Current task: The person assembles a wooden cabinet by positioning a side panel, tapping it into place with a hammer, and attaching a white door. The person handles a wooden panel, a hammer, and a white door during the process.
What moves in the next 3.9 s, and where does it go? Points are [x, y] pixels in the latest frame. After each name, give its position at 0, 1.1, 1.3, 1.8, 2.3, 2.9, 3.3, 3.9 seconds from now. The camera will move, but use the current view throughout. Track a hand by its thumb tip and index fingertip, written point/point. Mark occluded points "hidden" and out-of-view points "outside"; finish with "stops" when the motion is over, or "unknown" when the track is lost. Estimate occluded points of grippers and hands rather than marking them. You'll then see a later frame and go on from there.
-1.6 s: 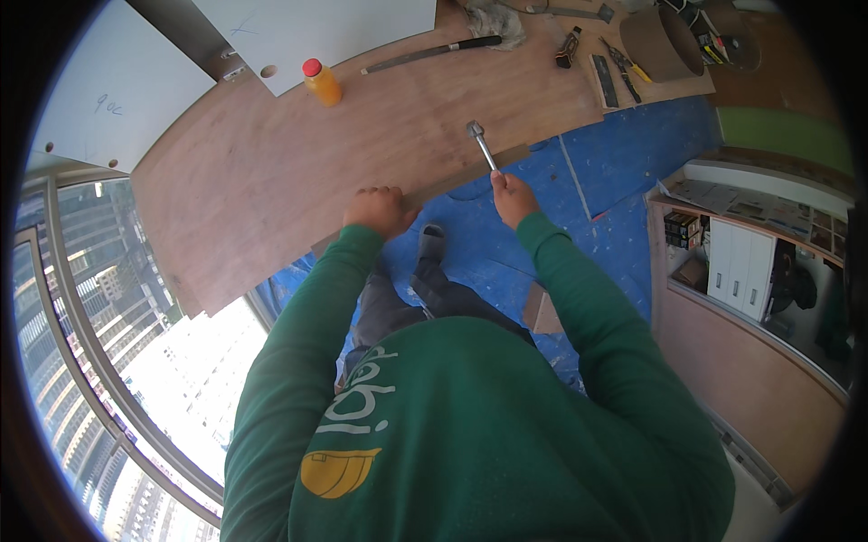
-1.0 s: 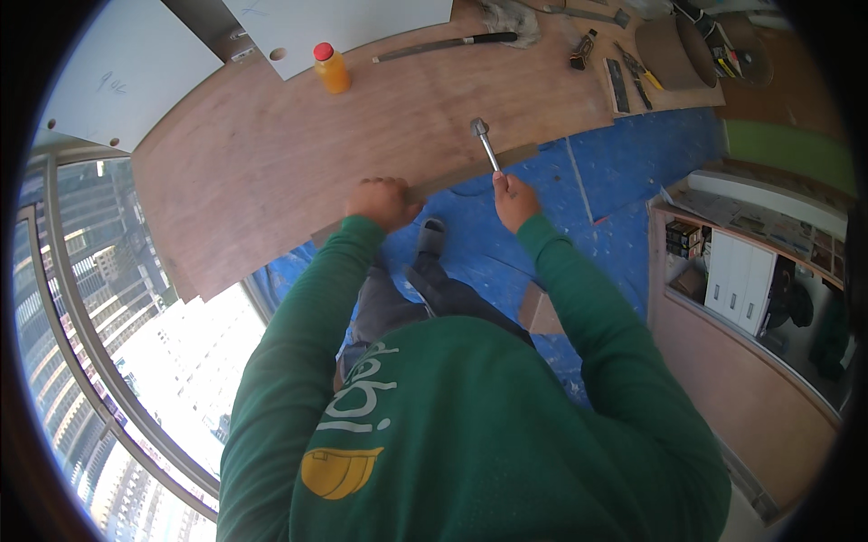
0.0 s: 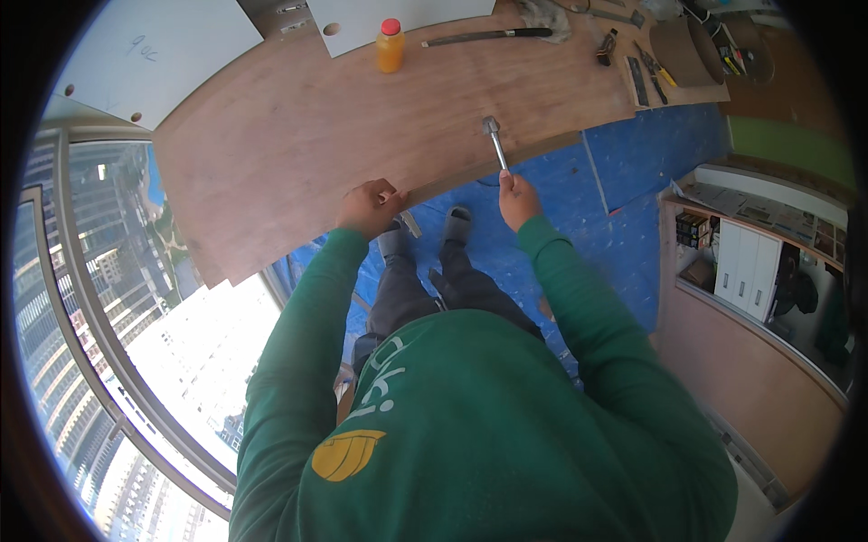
claw hammer: [499, 150] [556, 146] [609, 135] [581, 102] [579, 104] [583, 100] [589, 108] [589, 108]
wood-grain panel with metal handle rail: [458, 179] [465, 180] [472, 176] [487, 193] [489, 205] [485, 222] [472, 227] [471, 235]
left hand: [409, 193]/[395, 197] [394, 203]/[389, 200] [421, 209]/[413, 194] [477, 219]/[472, 207] [490, 246]/[489, 234] [496, 269]/[490, 251] [500, 274]/[492, 257] [423, 266]/[413, 260]
right hand: [501, 172]/[502, 191] [546, 170]/[543, 190] [591, 156]/[596, 168] [573, 125]/[581, 120] [574, 125]/[580, 119] [576, 118]/[582, 113] [528, 224]/[533, 224] [525, 228]/[530, 234]

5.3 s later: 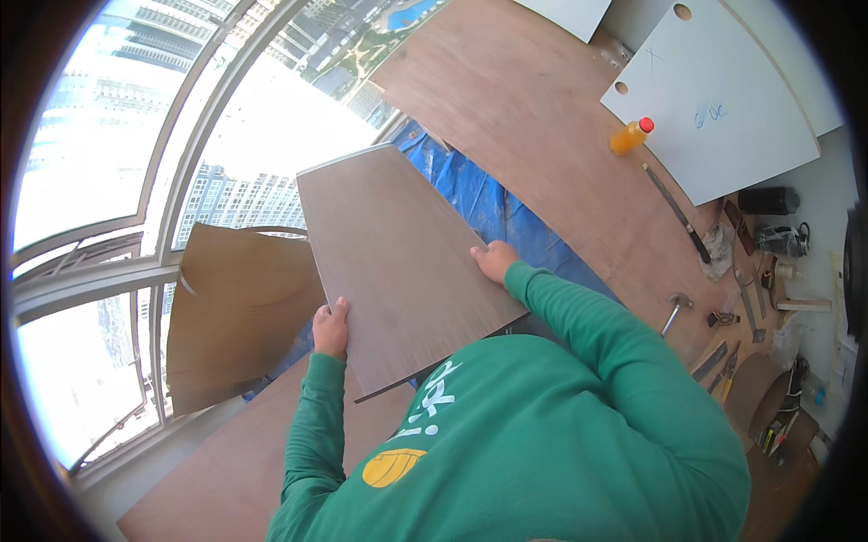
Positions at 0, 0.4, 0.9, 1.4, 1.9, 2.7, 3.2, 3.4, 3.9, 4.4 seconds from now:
wood-grain panel with metal handle rail: [400, 264] [378, 249] [426, 225] [693, 171] [680, 75] [663, 44] [679, 38] [685, 32] hidden [679, 21]
left hand: [342, 298]/[348, 307] [321, 341]/[322, 338] [188, 325]/[202, 276] [493, 86]/[465, 76] [527, 38]/[522, 42] [519, 38]/[528, 42] [453, 87]/[460, 108] unknown
right hand: [472, 250]/[486, 254] [486, 236]/[494, 235] [730, 92]/[647, 63] unknown

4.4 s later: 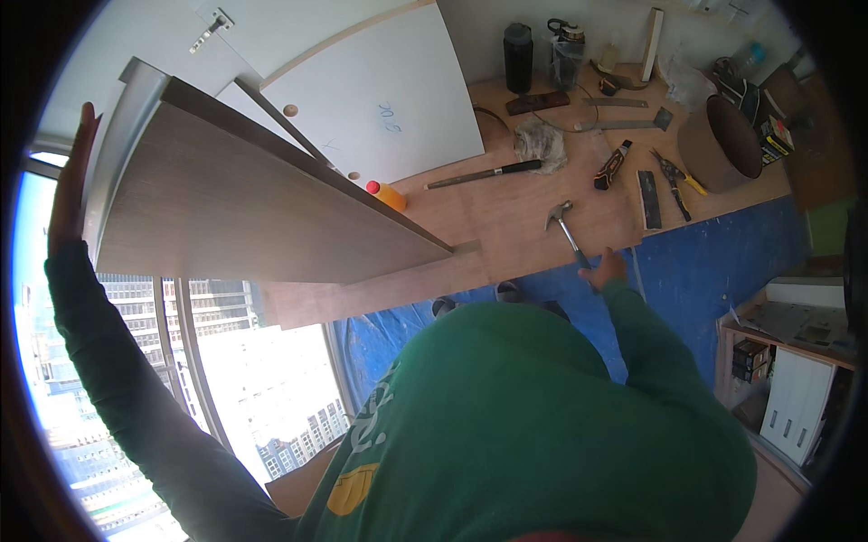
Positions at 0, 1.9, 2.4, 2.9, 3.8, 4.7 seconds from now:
claw hammer: [571, 240] [571, 230] [575, 177] [583, 183] stops
wood-grain panel with metal handle rail: [244, 203] hidden hidden [246, 258] [235, 211] [240, 218]
utility knife: [613, 164] [613, 164] [613, 164] [614, 159] [624, 177] [533, 231]
right hand: [581, 274]/[604, 249] [578, 260]/[584, 263] [566, 202]/[568, 203] [602, 174]/[611, 168] [616, 192]/[627, 180] [548, 259]/[560, 247]

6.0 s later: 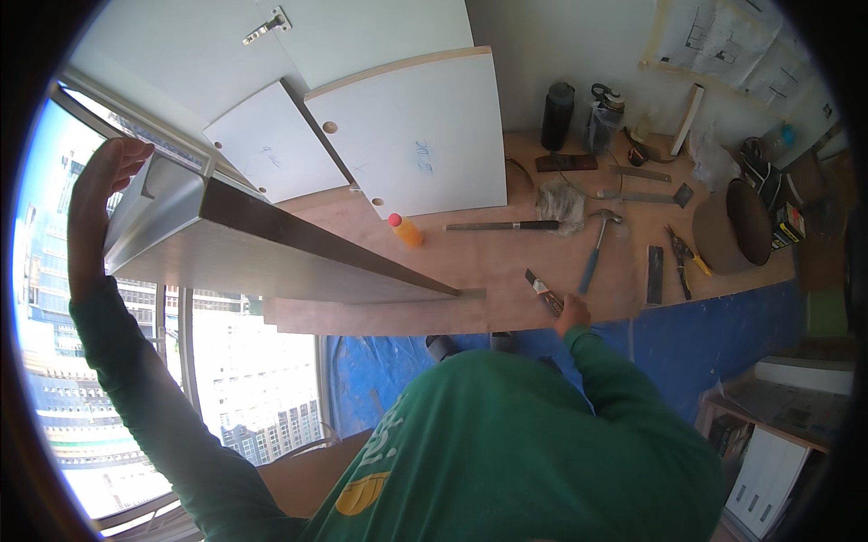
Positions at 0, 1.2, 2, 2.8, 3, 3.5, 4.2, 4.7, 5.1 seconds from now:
wood-grain panel with metal handle rail: [271, 255] [269, 274] [261, 275] [265, 254] [225, 263] [172, 262] [251, 241] [263, 270] [251, 275]
left hand: [114, 146]/[138, 147] [105, 178]/[131, 170] [106, 171]/[133, 168] [119, 126]/[158, 137] [106, 127]/[158, 138] [52, 211]/[110, 154] [81, 261]/[71, 227] [156, 282]/[110, 237] [149, 287]/[154, 301]
right hand: [555, 318]/[565, 303] [540, 303]/[551, 307] [523, 313]/[534, 313] [506, 179]/[505, 196] [431, 77]/[432, 91] [155, 110]/[226, 90] [178, 87]/[263, 48] [172, 103]/[246, 72] [158, 130]/[236, 85]

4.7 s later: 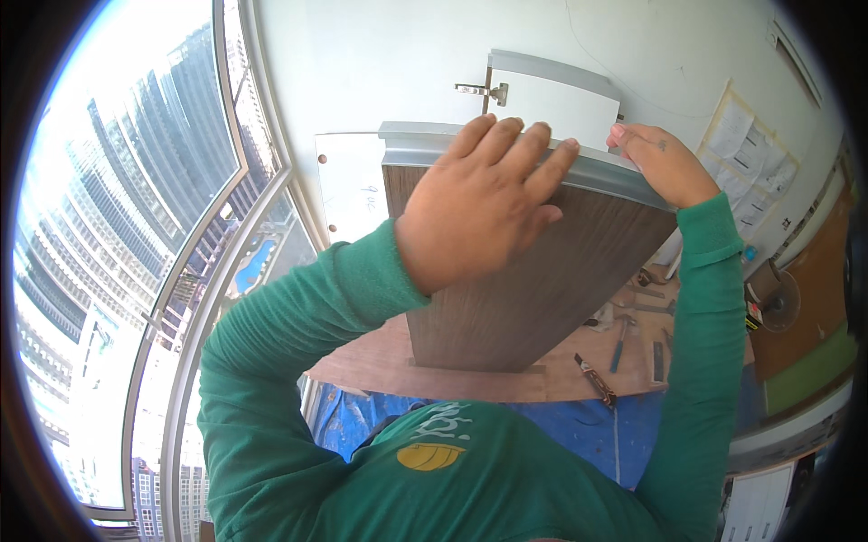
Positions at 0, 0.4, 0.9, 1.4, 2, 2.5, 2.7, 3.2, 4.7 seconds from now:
wood-grain panel with metal handle rail: [515, 271] [510, 270] [507, 269] [523, 268] [541, 301] [554, 305] [552, 312] [550, 319] [546, 313]
white cabinet door with hinge holes: [625, 228] [625, 228] [625, 228] [625, 228] [518, 223] [533, 240] [541, 243] [529, 246] [345, 178]
left hand: [553, 210]/[560, 139] [294, 229]/[271, 253] [426, 396]/[433, 402] [393, 280]/[389, 295] [519, 191]/[515, 178] [534, 194]/[532, 182] [546, 203]/[548, 193] [547, 212]/[544, 200] [350, 181]/[341, 172]
right hand: [617, 127]/[616, 144] [625, 137]/[623, 149] [625, 141]/[629, 163] [655, 105]/[651, 160] [640, 127]/[650, 156] [646, 133]/[657, 160] [647, 133]/[657, 161] [655, 135]/[662, 160] [660, 135]/[669, 156]

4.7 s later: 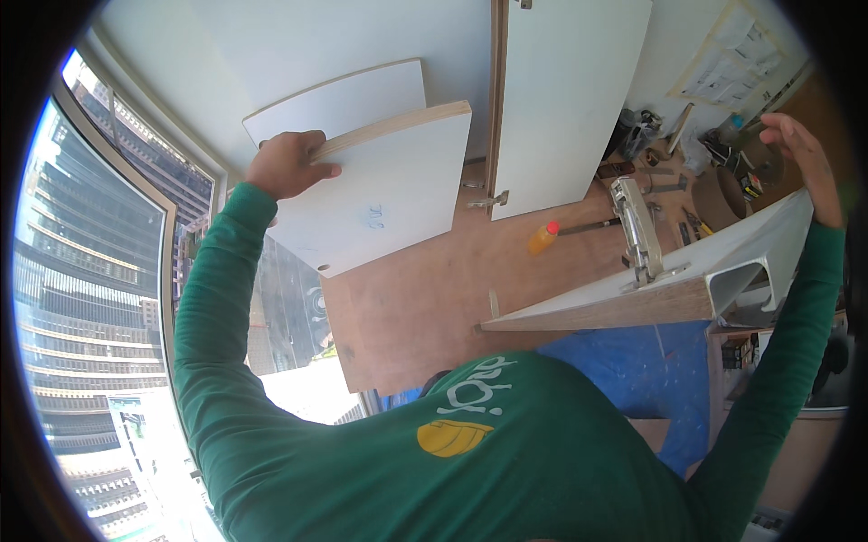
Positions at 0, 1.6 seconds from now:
wood-grain panel with metal handle rail: [665, 285] [629, 253]
white cabinet door with hinge holes: [373, 201] [370, 130]
left hand: [333, 170]/[312, 161] [338, 147]/[336, 130]
right hand: [788, 120]/[770, 118] [775, 123]/[757, 132]

